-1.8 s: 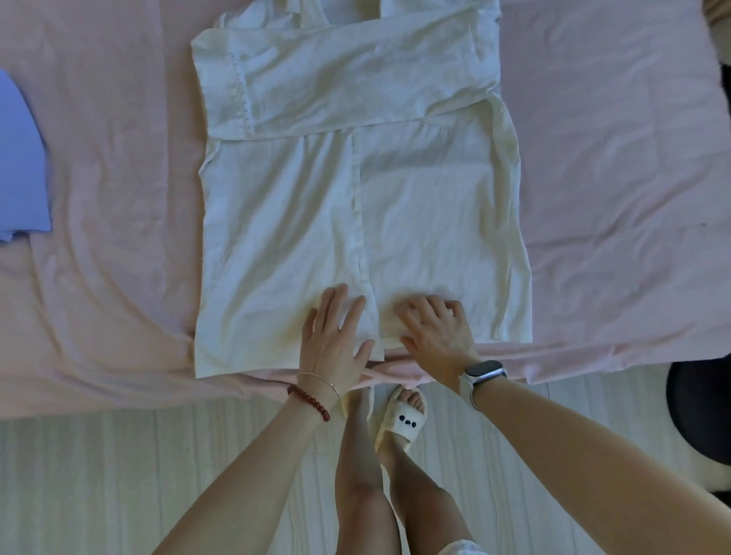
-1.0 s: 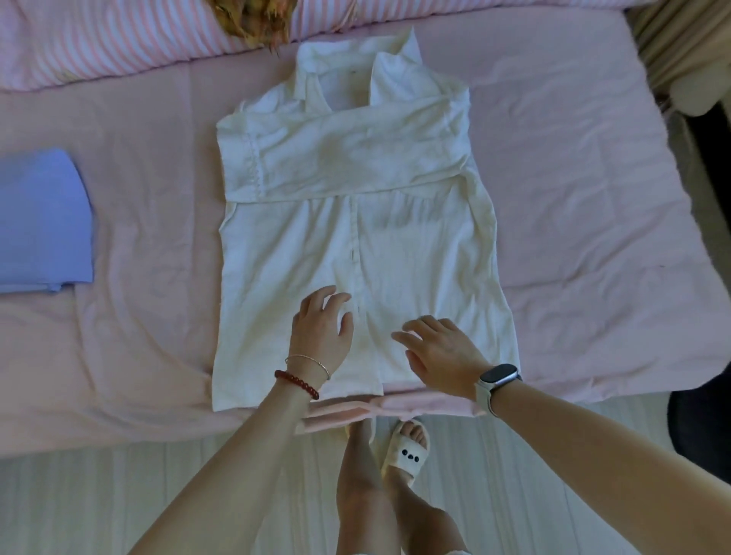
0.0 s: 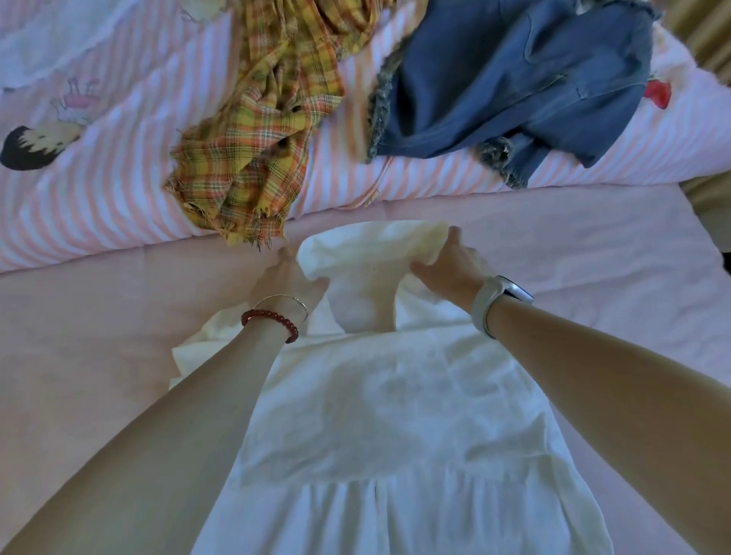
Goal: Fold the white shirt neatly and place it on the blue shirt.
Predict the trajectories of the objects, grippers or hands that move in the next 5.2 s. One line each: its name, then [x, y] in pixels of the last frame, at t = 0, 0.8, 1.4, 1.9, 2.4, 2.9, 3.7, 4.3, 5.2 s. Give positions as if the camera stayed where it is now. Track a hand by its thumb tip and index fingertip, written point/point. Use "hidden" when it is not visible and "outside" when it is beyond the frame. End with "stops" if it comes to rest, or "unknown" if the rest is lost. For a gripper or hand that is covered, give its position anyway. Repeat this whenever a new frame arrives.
white collared shirt: [383, 429] [382, 404] [383, 446] outside outside outside outside outside outside
left hand: [319, 276]/[286, 252] [323, 256]/[311, 211] [305, 304]/[299, 290] outside outside [213, 461]/[204, 418] [232, 412]/[214, 401] outside/[167, 529] outside/[269, 552]
right hand: [417, 260]/[449, 236] [417, 249]/[422, 211] [460, 290]/[453, 276] [522, 544]/[502, 532] outside/[497, 554] [487, 451]/[481, 399] [493, 379]/[494, 366] [580, 544]/[576, 534] outside

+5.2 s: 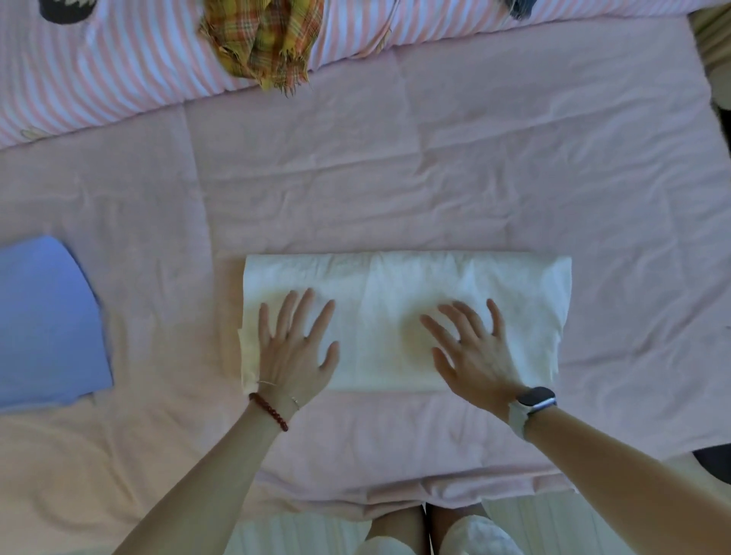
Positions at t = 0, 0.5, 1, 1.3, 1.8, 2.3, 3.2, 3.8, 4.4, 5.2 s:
white collared shirt: [402, 322] [402, 322] [388, 324] [390, 324] [367, 325] [307, 323] [307, 323] [317, 323] outside outside
left hand: [332, 342]/[325, 311] [293, 287]/[279, 260] [424, 360]/[421, 325] [420, 354]/[417, 318] [329, 324]/[327, 307] [240, 350]/[241, 347] [292, 298]/[276, 264] [256, 309]/[258, 289] outside outside
right hand: [437, 345]/[430, 319] [500, 274]/[500, 246] [525, 317]/[530, 323] [530, 314]/[528, 322] [425, 309]/[433, 315] [295, 306]/[286, 296] [340, 299]/[334, 271] [369, 322]/[382, 304] [23, 342]/[24, 311] [24, 334]/[12, 300]

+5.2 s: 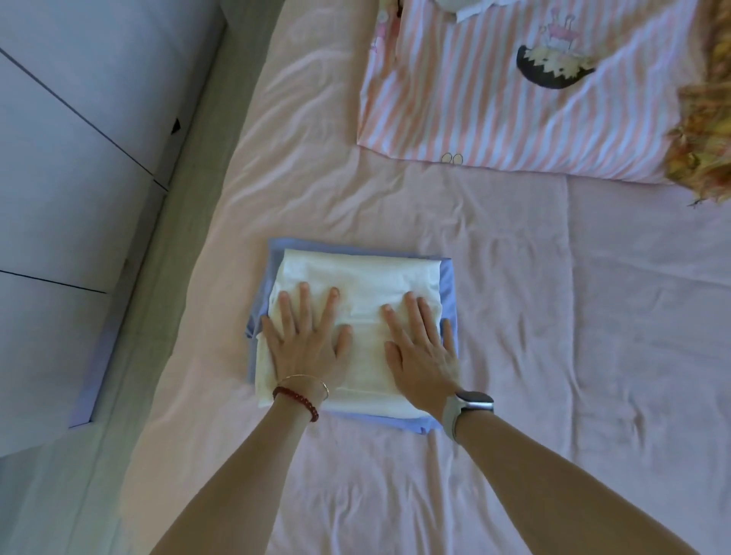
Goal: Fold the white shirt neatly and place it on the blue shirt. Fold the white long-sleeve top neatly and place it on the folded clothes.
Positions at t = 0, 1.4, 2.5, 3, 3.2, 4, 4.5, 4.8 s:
white long-sleeve top: [471, 7] [471, 7] [471, 7] [471, 7] [471, 7] outside outside outside
left hand: [342, 326]/[329, 288] outside outside outside outside outside outside outside
right hand: [391, 340]/[389, 302] outside outside outside outside outside outside outside

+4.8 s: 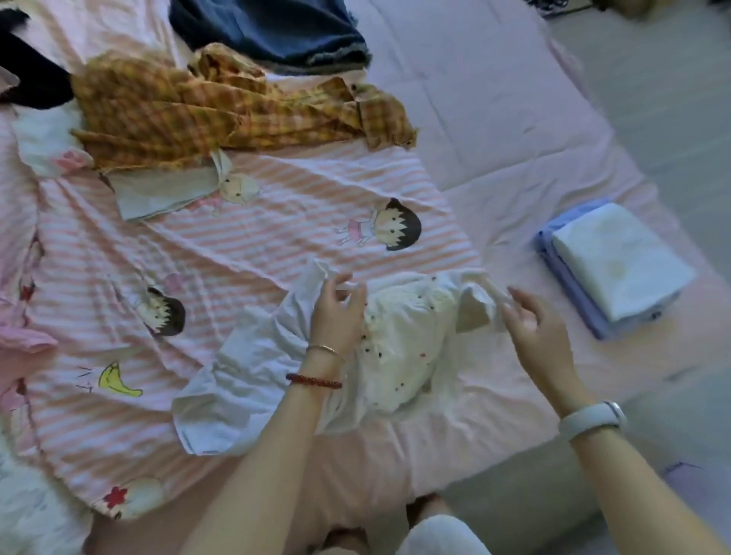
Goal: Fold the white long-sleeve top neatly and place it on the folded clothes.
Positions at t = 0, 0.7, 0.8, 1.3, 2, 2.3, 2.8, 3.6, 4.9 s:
white long-sleeve top: [337, 355] [341, 338] [343, 334] [469, 308] [527, 416] outside hidden outside hidden
left hand: [362, 283]/[356, 276] [388, 364]/[360, 335] [409, 368]/[382, 331] [540, 344]/[526, 352] [656, 288]/[696, 305] unknown
right hand: [502, 305]/[500, 289] [419, 350]/[424, 359] [427, 338]/[435, 346] [599, 240]/[594, 241] [667, 373]/[705, 343] outside unknown

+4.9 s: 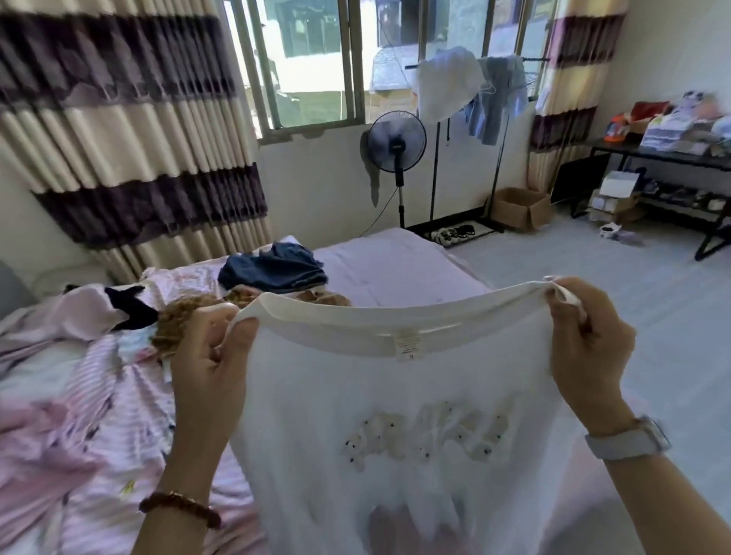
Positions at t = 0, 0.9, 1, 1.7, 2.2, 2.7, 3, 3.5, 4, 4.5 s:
white long-sleeve top: [405, 446] [302, 381] [314, 399] [313, 415] [326, 416] [325, 430] [326, 418] [324, 419] [324, 419] [321, 407]
left hand: [251, 319]/[249, 317] [249, 313]/[240, 304] [262, 350]/[252, 345] [294, 512]/[292, 511] [332, 518]/[314, 501] [352, 546]/[354, 524] [337, 530]/[346, 537] outside/[306, 547] [226, 541]/[216, 535] [202, 476]/[204, 480]
right hand: [557, 291]/[544, 279] [318, 293]/[320, 278] [324, 332]/[324, 318] [397, 493]/[405, 479] [449, 448]/[453, 422] [453, 484]/[434, 463] [466, 469]/[443, 466] [424, 508]/[407, 496] [333, 503]/[341, 510] [263, 466]/[254, 460]

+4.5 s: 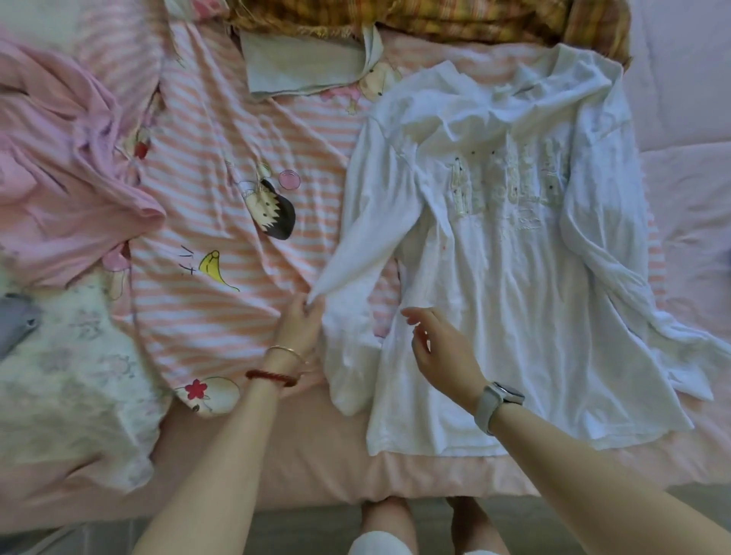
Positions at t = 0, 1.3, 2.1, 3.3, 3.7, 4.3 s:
white long-sleeve top: [520, 257] [503, 251] [492, 249] [469, 261] [487, 261] [508, 276]
left hand: [319, 293]/[320, 297] [307, 286]/[311, 295] [234, 311]/[232, 319] [191, 372]/[181, 381] [233, 379]/[247, 375] [404, 215]/[402, 194]
right hand: [419, 328]/[403, 309] [317, 326]/[326, 340] [278, 308]/[276, 315] [269, 372]/[266, 390] [264, 339]/[243, 354] [632, 194]/[623, 194]

